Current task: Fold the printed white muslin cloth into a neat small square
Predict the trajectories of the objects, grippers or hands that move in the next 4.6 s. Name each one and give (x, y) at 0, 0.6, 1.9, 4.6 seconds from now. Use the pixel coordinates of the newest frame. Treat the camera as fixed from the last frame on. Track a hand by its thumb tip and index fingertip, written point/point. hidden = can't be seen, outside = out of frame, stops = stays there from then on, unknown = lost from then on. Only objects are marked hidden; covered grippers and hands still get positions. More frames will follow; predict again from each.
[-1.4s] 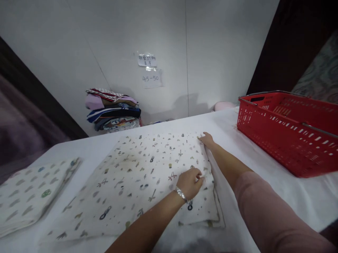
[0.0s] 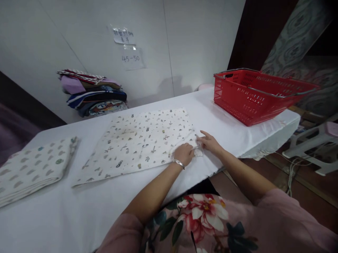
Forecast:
white muslin cloth with cactus print: (144, 141) (144, 140) (143, 142) (113, 55)
left hand: (194, 150)/(193, 151) (197, 152)/(196, 154) (174, 158)/(177, 156) outside
right hand: (198, 139)/(200, 131) (203, 154)/(200, 148) (203, 156)/(198, 154) (194, 13)/(203, 23)

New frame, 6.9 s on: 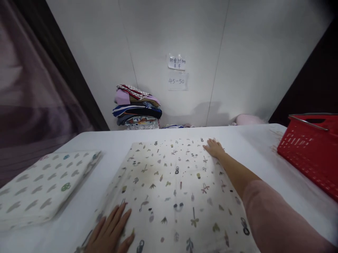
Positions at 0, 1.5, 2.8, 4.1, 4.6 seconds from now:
white muslin cloth with cactus print: (175, 186) (180, 184) (178, 186) (184, 200) (183, 197)
right hand: (204, 146)/(207, 142) (186, 140)/(187, 142) (184, 155)/(185, 150) (224, 252)/(215, 239) (223, 249)/(214, 237)

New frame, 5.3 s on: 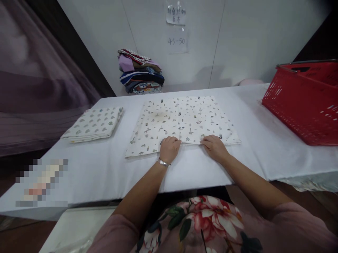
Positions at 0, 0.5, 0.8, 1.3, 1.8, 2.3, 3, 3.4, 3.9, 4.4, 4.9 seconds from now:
right hand: (203, 144)/(199, 144) (205, 143)/(202, 146) (203, 146)/(200, 145) (202, 144)/(200, 143) (204, 143)/(201, 142) (201, 144)/(198, 140) (196, 144)/(194, 142) (197, 143)/(192, 143) (198, 144)/(193, 141) (201, 142)/(194, 139) (185, 145)/(183, 143)

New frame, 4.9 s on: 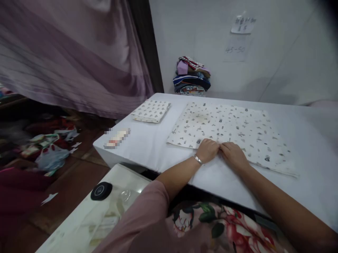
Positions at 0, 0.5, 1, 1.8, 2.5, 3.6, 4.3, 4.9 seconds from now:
white muslin cloth with cactus print: (224, 129) (225, 129) (227, 129) (224, 128) (224, 127) (223, 128) (215, 126) (213, 125)
left hand: (219, 148)/(217, 149) (211, 148)/(211, 148) (202, 148)/(201, 146) (197, 145)/(198, 146) (196, 139)/(198, 141) (197, 145)/(199, 144) (213, 145)/(213, 144) (213, 145)/(213, 145)
right hand: (221, 150)/(219, 148) (219, 149)/(217, 147) (220, 147)/(217, 145) (220, 147)/(216, 146) (217, 147)/(214, 146) (217, 148)/(214, 147) (219, 147)/(217, 145) (289, 170)/(282, 165)

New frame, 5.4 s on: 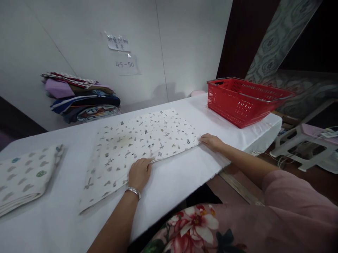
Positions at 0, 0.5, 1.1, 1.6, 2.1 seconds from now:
left hand: (150, 163)/(152, 161) (140, 156)/(140, 156) (140, 157)/(141, 157) (144, 166)/(145, 164) (145, 166)/(147, 163)
right hand: (202, 142)/(198, 142) (199, 134)/(196, 136) (200, 131)/(197, 133) (203, 140)/(200, 143) (205, 143)/(201, 145)

